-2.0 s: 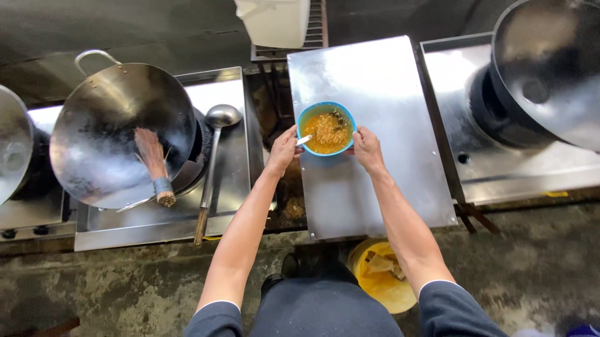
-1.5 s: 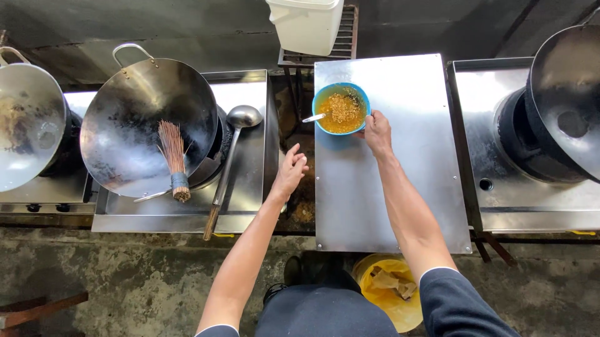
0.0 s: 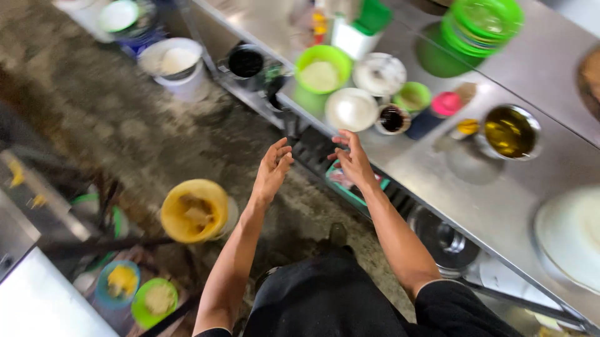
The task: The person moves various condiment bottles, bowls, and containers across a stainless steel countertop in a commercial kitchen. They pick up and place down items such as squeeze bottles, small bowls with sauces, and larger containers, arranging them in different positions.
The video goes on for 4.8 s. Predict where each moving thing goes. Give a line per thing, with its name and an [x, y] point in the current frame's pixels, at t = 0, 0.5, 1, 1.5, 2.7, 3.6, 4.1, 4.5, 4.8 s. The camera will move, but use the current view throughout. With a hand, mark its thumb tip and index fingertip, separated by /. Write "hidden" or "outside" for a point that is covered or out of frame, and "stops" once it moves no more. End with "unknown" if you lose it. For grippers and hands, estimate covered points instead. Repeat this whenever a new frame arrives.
steel bowl of oil: [509, 132] [509, 132] [509, 132] [509, 132] [470, 189] [299, 192] [164, 231] [55, 315] outside
left hand: [288, 157]/[284, 141] [329, 139]/[323, 129] [335, 138]/[331, 128] [422, 159]/[421, 153] [392, 189]/[391, 178] [253, 182]/[261, 178] [141, 249]/[149, 241] outside outside
right hand: [336, 150]/[337, 139] [383, 153]/[385, 154] [383, 159]/[381, 165] [489, 161]/[482, 163] [455, 215]/[457, 223] [326, 207]/[327, 206] [225, 217]/[225, 214] [136, 264]/[135, 262] outside

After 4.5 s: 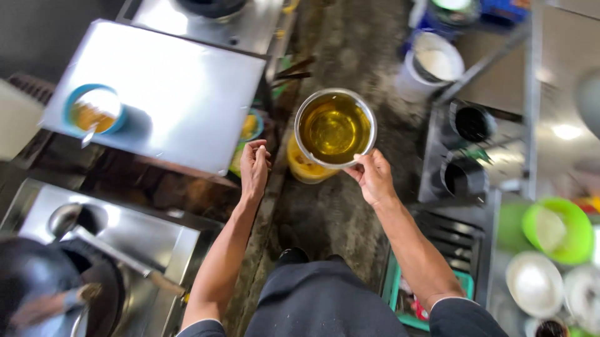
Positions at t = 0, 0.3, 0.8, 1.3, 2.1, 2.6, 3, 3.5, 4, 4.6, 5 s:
blue bowl of orange sauce: [95, 111] [95, 111] [95, 111] [83, 193] [36, 197] outside outside stops
steel bowl of oil: [336, 128] [189, 111] [18, 109] outside outside outside outside stops
dark squeeze bottle with pink cap: outside outside outside outside outside outside outside outside outside outside [425, 316]
left hand: [263, 147]/[265, 144] [156, 167]/[150, 162] [88, 187]/[75, 190] [70, 215]/[64, 211] [67, 225]/[62, 218] [73, 218]/[68, 213] [82, 204]/[75, 202] [173, 141]/[163, 129] [309, 167]/[316, 147] [403, 321]/[432, 308] outside/[448, 322]
right hand: [359, 155]/[359, 153] [251, 127]/[248, 123] [124, 117]/[121, 114] [62, 134]/[63, 134] [46, 156]/[51, 154] [46, 159]/[53, 160] [51, 138]/[62, 137] [196, 110]/[203, 118] [336, 181]/[360, 168] outside outside

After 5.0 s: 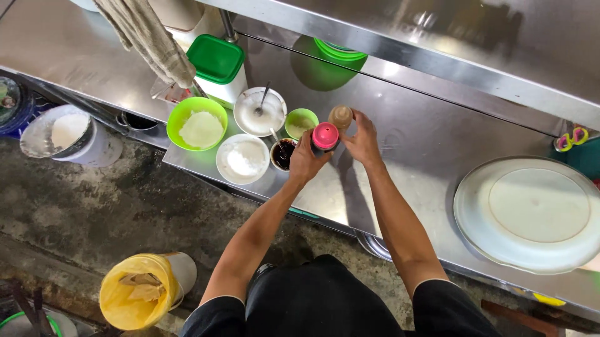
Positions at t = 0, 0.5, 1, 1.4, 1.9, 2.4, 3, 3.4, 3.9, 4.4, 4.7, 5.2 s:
dark squeeze bottle with pink cap: [324, 140] [314, 158] [171, 253] outside outside outside outside outside outside stops
tan squeeze bottle: [340, 122] [336, 138] [174, 221] outside outside outside outside stops
left hand: [331, 154]/[313, 129] [326, 169]/[308, 145] [213, 237]/[181, 224] outside outside outside outside outside outside [135, 280]/[116, 269] [208, 220]/[198, 203] [301, 185]/[296, 167]
right hand: [335, 133]/[351, 108] [326, 148]/[348, 125] [204, 218]/[198, 183] outside outside outside outside outside outside [131, 257]/[120, 239] [226, 202]/[224, 189] [351, 157]/[372, 142]

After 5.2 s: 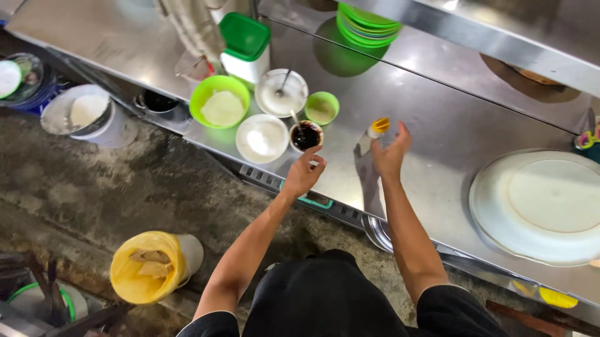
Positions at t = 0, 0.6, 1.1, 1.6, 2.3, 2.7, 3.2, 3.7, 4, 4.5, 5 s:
small shaker with yellow cap: [378, 128] [342, 138] [334, 148] [255, 161] outside outside outside outside outside outside outside
small green cup of powder: [322, 108] [322, 108] [325, 104] [298, 109] outside outside outside outside outside outside outside
left hand: [325, 163]/[320, 145] [347, 156]/[322, 131] [341, 156]/[328, 141] [277, 160]/[257, 151] outside outside outside outside outside outside outside
right hand: [376, 137]/[400, 122] [355, 122]/[355, 120] [336, 109]/[336, 107] [318, 105]/[317, 98] outside outside outside outside outside outside outside

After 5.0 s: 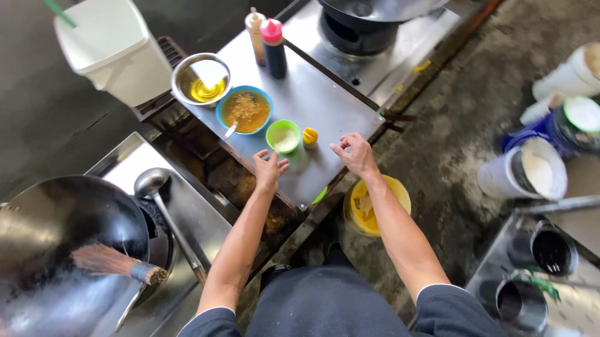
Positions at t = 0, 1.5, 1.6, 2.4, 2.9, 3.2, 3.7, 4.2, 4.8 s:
white bowl of white powder: hidden outside outside outside [383, 216] [307, 205] [265, 187] [232, 177] [238, 157]
small cup of dark sauce with spoon: hidden outside outside outside [439, 223] [370, 180] [307, 133] [265, 115] [262, 121]
left hand: [276, 151]/[266, 150] outside/[499, 332] outside/[497, 334] [452, 282]/[462, 275] [340, 198]/[343, 187] [287, 195]/[287, 184] [264, 196]/[263, 185] [238, 186]/[230, 180] [236, 165]/[226, 158]
right hand: [331, 147]/[341, 145] outside outside outside [414, 232]/[468, 208] [355, 196]/[387, 155] [301, 155]/[309, 106] [261, 137]/[261, 89] [266, 138]/[258, 92]

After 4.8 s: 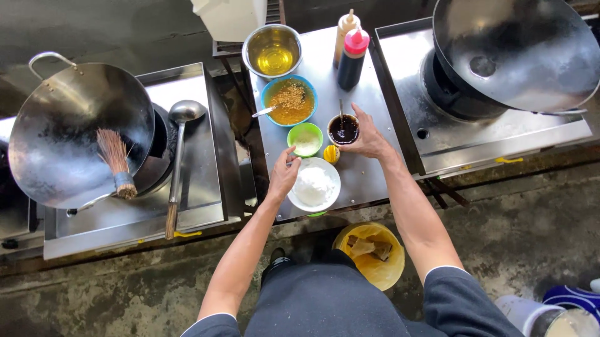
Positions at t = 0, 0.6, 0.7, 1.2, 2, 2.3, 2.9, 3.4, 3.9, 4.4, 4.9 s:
small cup of dark sauce with spoon: [343, 130] [393, 116] stops
white bowl of seasoning with spoon: outside outside outside outside outside outside outside outside [437, 253] [362, 161] [350, 132]
left hand: [299, 159]/[293, 147] [313, 158]/[299, 141] [318, 158]/[305, 139] [424, 251]/[425, 246] outside outside outside outside [398, 220]/[410, 207] [326, 169]/[328, 152] [330, 150]/[332, 133]
right hand: [339, 149]/[356, 102] [372, 142]/[394, 115] [388, 147]/[404, 131] [449, 270]/[453, 279] outside outside outside outside [438, 268]/[447, 250] [375, 178]/[383, 167] [361, 155]/[369, 148]

